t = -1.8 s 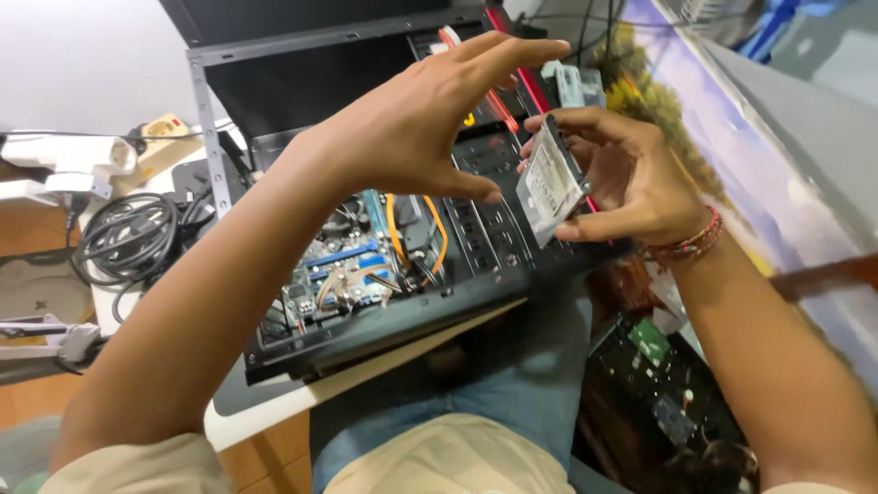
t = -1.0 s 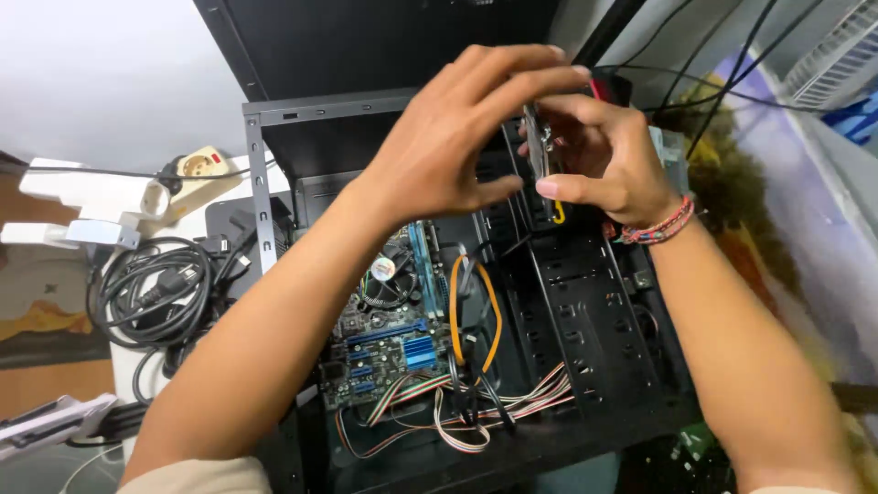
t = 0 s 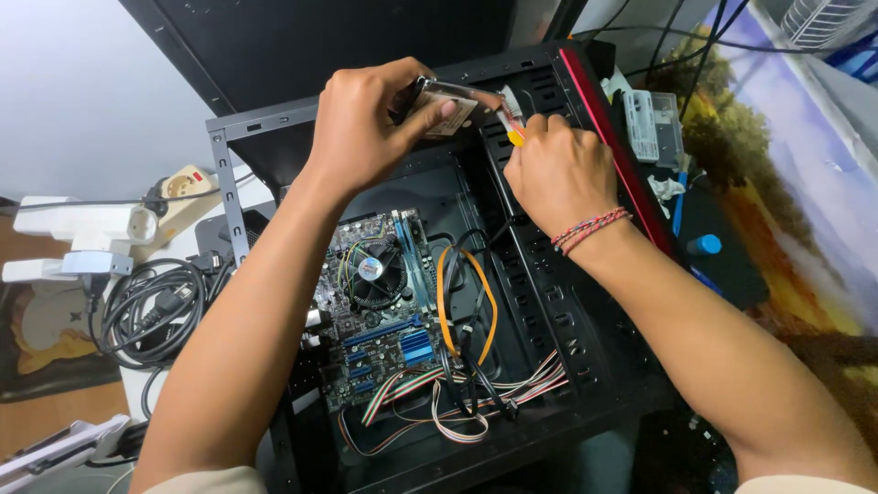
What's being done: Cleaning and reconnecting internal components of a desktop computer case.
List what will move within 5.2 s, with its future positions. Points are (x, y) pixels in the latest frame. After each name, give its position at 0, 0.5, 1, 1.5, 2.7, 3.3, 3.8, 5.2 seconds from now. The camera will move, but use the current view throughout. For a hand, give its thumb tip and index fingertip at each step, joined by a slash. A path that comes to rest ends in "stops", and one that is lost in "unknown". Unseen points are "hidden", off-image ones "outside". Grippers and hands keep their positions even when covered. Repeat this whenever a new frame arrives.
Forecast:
2.5-inch hard drive with teal circuit board: (447, 107) (444, 104) (445, 120) (440, 155) (517, 171) (515, 169) (517, 173) (491, 160)
yellow paintbrush and red toothbrush bunch: (516, 134) (557, 181) (585, 282) (571, 293) stops
left hand: (453, 107)/(424, 91) (446, 101)/(420, 87) (450, 115)/(425, 103) (443, 163)/(439, 139) (524, 168)/(511, 153) (517, 201)/(529, 173) (510, 215)/(528, 168) (711, 214)/(712, 204)
right hand: (517, 147)/(540, 142) (548, 162)/(562, 161) (568, 274)/(603, 270) (540, 199)/(559, 191) (563, 197)/(564, 117) (559, 187)/(558, 173) (563, 198)/(556, 179) (767, 246)/(774, 246)

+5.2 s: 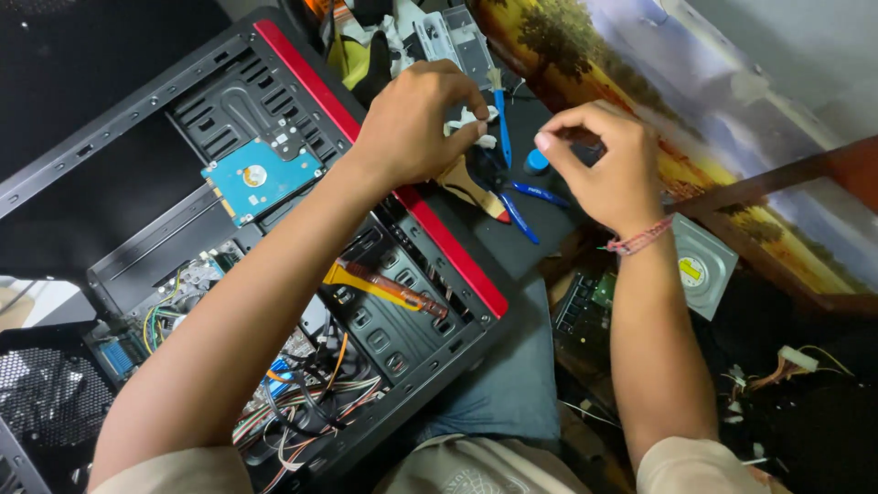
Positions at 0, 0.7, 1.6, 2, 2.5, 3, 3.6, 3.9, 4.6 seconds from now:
blue-handled screwdriver: hidden hidden (474, 180) (477, 143) (531, 86) (494, 57) (497, 46) (496, 44) (509, 69)
left hand: (478, 128)/(474, 117) (483, 113)/(478, 103) (471, 81)/(461, 81) (452, 114)/(448, 105) (414, 90)/(417, 85) (419, 92)/(413, 94) (417, 88)/(409, 90) (426, 93)/(415, 63) (444, 89)/(436, 88)
right hand: (544, 136)/(553, 131) (485, 205)/(501, 182) (476, 191)/(490, 179) (478, 167)/(484, 147) (509, 102)/(520, 93) (487, 62)/(487, 46) (486, 54)/(489, 40) (484, 52)/(486, 33) (500, 70)/(506, 72)

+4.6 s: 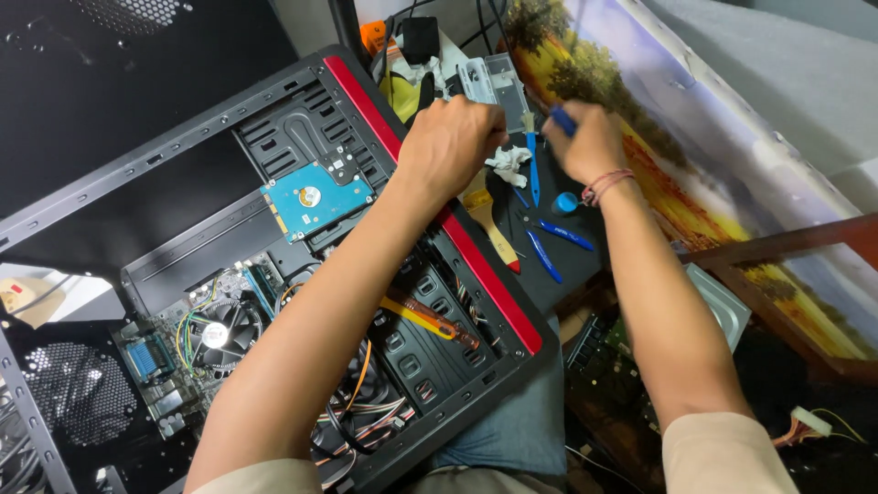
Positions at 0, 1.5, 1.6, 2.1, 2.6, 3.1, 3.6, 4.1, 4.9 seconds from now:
blue-handled screwdriver: (560, 119) (552, 108) (557, 104) (517, 125) (519, 103) (527, 111) (536, 72) (540, 71) (538, 90)
left hand: (504, 136)/(495, 134) (505, 138)/(476, 136) (504, 150)/(461, 148) (490, 158)/(454, 146) (497, 142)/(467, 119) (484, 118)/(463, 111) (484, 118)/(463, 102) (485, 117)/(463, 104) (498, 131)/(481, 104)
right hand: (550, 119)/(556, 121) (529, 121)/(512, 120) (526, 116)/(513, 115) (479, 154)/(489, 145) (495, 120)/(495, 121) (519, 118)/(525, 110) (519, 70)/(531, 79) (523, 66)/(530, 70) (532, 73)/(523, 87)

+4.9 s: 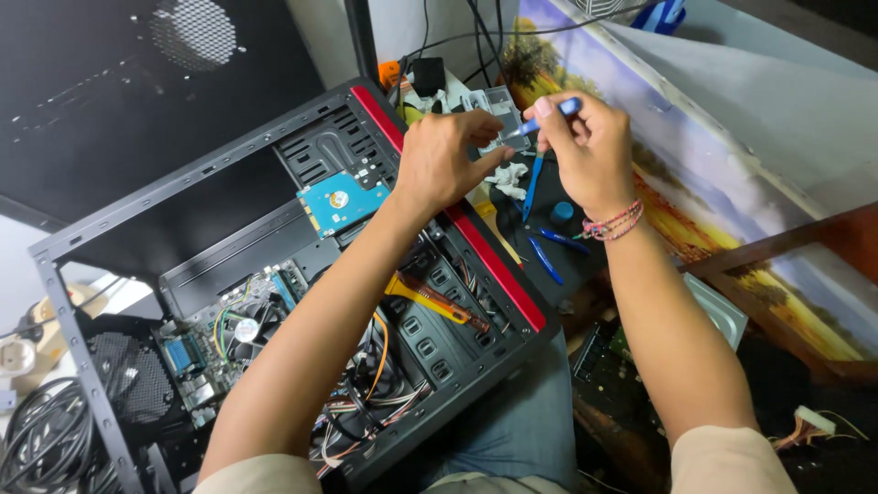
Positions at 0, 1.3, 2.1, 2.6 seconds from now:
blue-handled screwdriver: (546, 118) (276, 174) (336, 151) (330, 160)
left hand: (510, 153)/(496, 130) (253, 214)/(217, 178) (311, 249)/(270, 177) (314, 245)/(272, 173)
right hand: (541, 104)/(532, 115) (251, 195)/(268, 199) (314, 162)/(323, 154) (315, 176)/(319, 160)

